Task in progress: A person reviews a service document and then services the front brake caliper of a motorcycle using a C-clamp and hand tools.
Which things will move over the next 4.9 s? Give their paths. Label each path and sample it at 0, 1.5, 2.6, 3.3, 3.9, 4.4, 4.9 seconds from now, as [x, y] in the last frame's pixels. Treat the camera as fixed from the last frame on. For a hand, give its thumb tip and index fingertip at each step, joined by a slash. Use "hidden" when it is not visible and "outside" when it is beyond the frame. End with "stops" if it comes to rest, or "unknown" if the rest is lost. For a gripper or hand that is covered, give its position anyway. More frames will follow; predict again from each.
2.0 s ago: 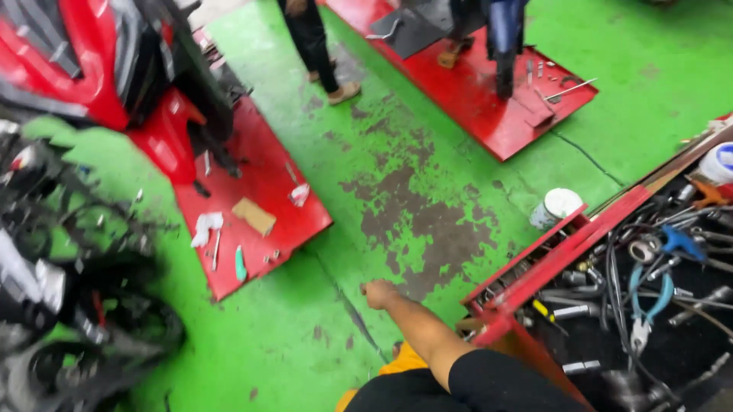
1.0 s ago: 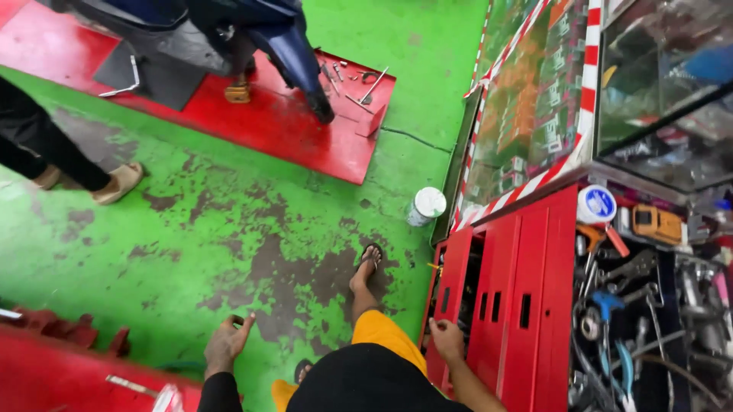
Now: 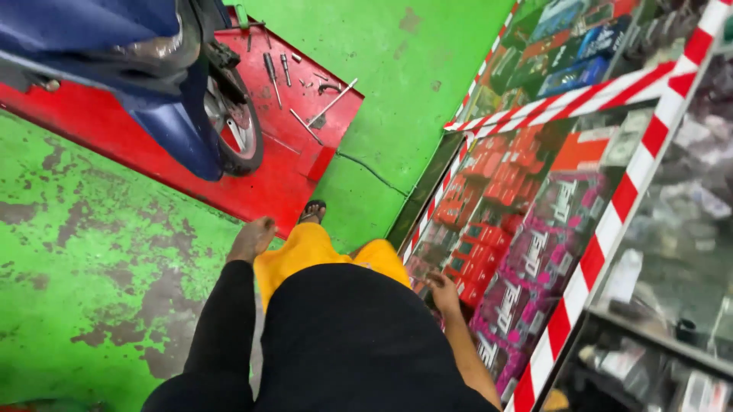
grey metal brake caliper: hidden [220, 19] [223, 43] [262, 4] outside outside outside
left hand: [277, 230]/[273, 226] [390, 37]/[386, 47] [302, 58]/[296, 64] [301, 33]/[292, 50] outside/[255, 12] outside [267, 34]/[261, 38]
right hand: [423, 281]/[428, 273] outside [230, 57]/[204, 41] outside/[252, 20] outside/[249, 14] outside/[238, 3] outside/[241, 1]

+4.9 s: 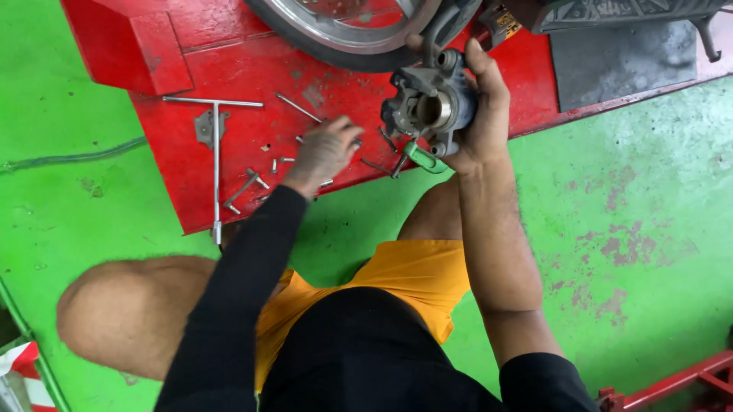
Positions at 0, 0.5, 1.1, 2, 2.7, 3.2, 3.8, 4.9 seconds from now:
grey metal brake caliper: [429, 105] [427, 57] [358, 22] [321, 16] [325, 40] [320, 27] [331, 44] [320, 52]
thin grey abrasive strip: hidden hidden [286, 73] [283, 83] [278, 93] [287, 80] [285, 88] [269, 93]
left hand: [356, 144]/[359, 131] [378, 135]/[375, 133] [304, 57]/[305, 39] [283, 67]/[296, 39] [289, 84]/[305, 53] [290, 92]/[295, 63] [289, 85]/[305, 60] [287, 82]/[302, 55]
right hand: [472, 43]/[407, 40] outside outside outside [379, 9]/outside [373, 7]/outside [380, 27]/outside [379, 10]/outside

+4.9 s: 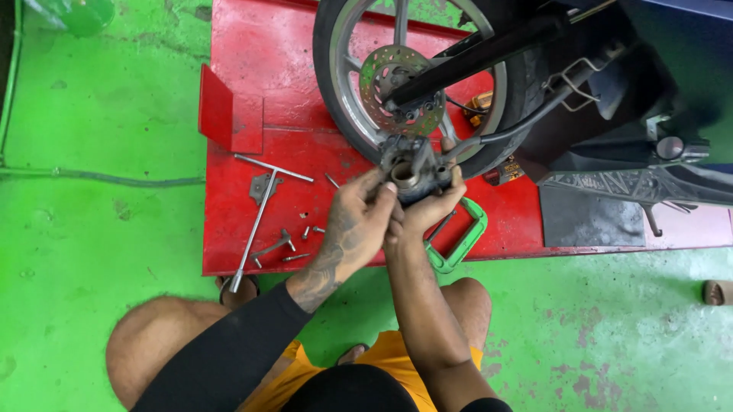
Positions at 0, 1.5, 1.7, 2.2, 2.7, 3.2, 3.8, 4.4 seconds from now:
grey metal brake caliper: [413, 168] [415, 163] [412, 168] [424, 162] [407, 155] [402, 154] [409, 159] [418, 159]
thin grey abrasive strip: [379, 187] [388, 191] [383, 196] [395, 193] [382, 187] [376, 184] [381, 186] [388, 187]
left hand: [400, 185]/[407, 169] [397, 189]/[399, 167] [395, 190]/[400, 170] [399, 197]/[407, 176] [394, 185]/[395, 161] [391, 178]/[390, 164] [390, 185]/[395, 169] [396, 196]/[404, 179]
right hand: [464, 156]/[449, 143] [449, 164]/[445, 135] [450, 166]/[443, 138] [460, 152]/[452, 140] [447, 162]/[444, 133] [439, 169]/[444, 138] [445, 167]/[444, 137] [459, 161]/[449, 140]

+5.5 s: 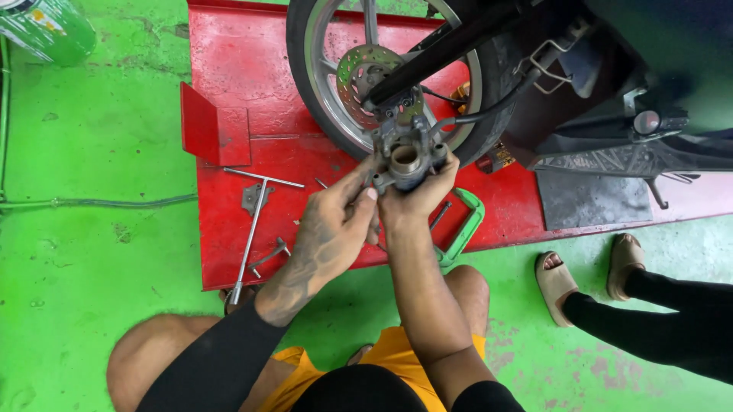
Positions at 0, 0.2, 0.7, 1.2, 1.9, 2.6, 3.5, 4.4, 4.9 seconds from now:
grey metal brake caliper: [407, 152] [393, 159] [383, 160] [379, 161] [377, 158] [379, 157] [417, 154] [397, 163] [402, 197]
thin grey abrasive strip: [368, 180] [363, 185] [354, 185] [352, 186] [351, 185] [382, 211] [363, 176] [363, 174] [373, 192]
left hand: [368, 190]/[376, 161] [372, 183]/[382, 162] [366, 184]/[380, 185] [362, 185]/[363, 170] [363, 183]/[363, 165] [382, 212]/[393, 194] [356, 197]/[367, 167] [363, 187]/[375, 161] [379, 204]/[385, 189]
right hand: [439, 142]/[425, 140] [430, 154]/[418, 138] [425, 165]/[419, 141] [415, 165]/[419, 138] [418, 167]/[416, 136] [420, 159]/[426, 135] [450, 140]/[435, 136] [439, 156]/[428, 143] [436, 186]/[429, 164]

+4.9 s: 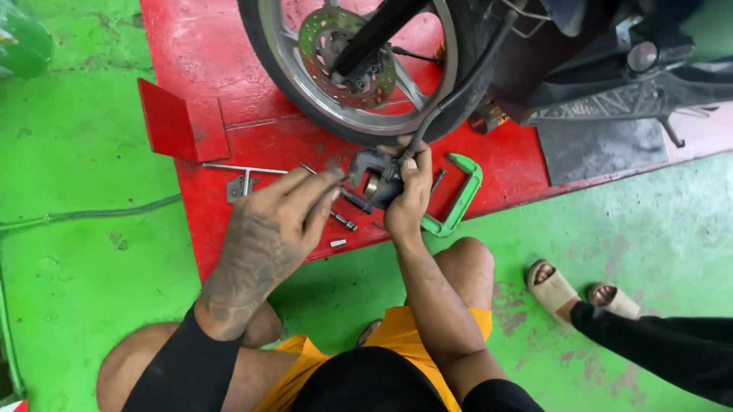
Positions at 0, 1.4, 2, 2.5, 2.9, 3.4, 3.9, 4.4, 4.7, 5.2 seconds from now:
grey metal brake caliper: [377, 177] [386, 189] [383, 186] [380, 188] [375, 185] [379, 171] [382, 166] [388, 173] [389, 168] [398, 171]
thin grey abrasive strip: [333, 181] [376, 193] hidden hidden hidden hidden hidden hidden hidden hidden
left hand: [340, 193]/[346, 176] [365, 210]/[376, 204] [362, 209]/[374, 197] [368, 207]/[374, 202] [363, 208]/[364, 201] [344, 202]/[366, 181] [347, 202]/[366, 184] [348, 218]/[359, 203] [357, 211]/[375, 193] [353, 222]/[368, 209]
right hand: [411, 162]/[403, 137] [410, 169]/[403, 147] [406, 173]/[398, 151] [407, 171]/[397, 148] [406, 159]/[395, 142] [416, 140]/[401, 139] [420, 125]/[399, 138] [427, 129]/[410, 137] [423, 133]/[414, 131] [432, 133]/[420, 132]

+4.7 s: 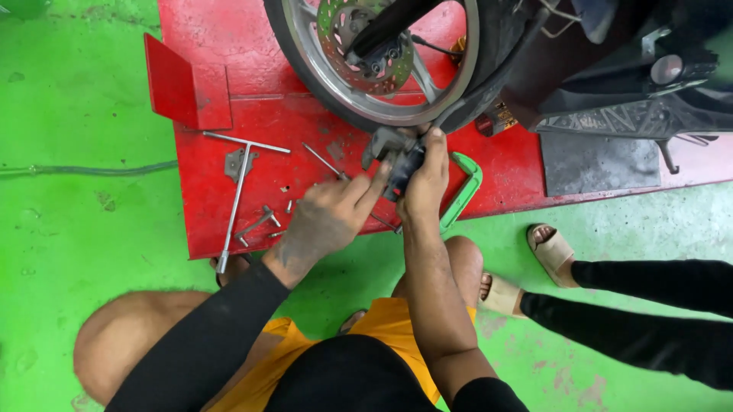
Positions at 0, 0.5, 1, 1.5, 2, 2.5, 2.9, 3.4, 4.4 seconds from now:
grey metal brake caliper: [395, 159] [403, 164] [393, 164] [393, 165] [396, 178] [397, 181] [392, 181] stops
left hand: [362, 196]/[382, 180] [358, 207]/[373, 195] [375, 196]/[384, 184] [368, 209]/[380, 196] [366, 194]/[368, 184] [390, 195]/[389, 197] [386, 193]/[388, 192] [385, 200]/[388, 202] [388, 201]/[392, 197]
right hand: [434, 128]/[424, 125] [442, 130]/[430, 127] [432, 138]/[418, 136] [431, 145]/[418, 134] [426, 170]/[420, 151] [424, 170]/[418, 154] stops

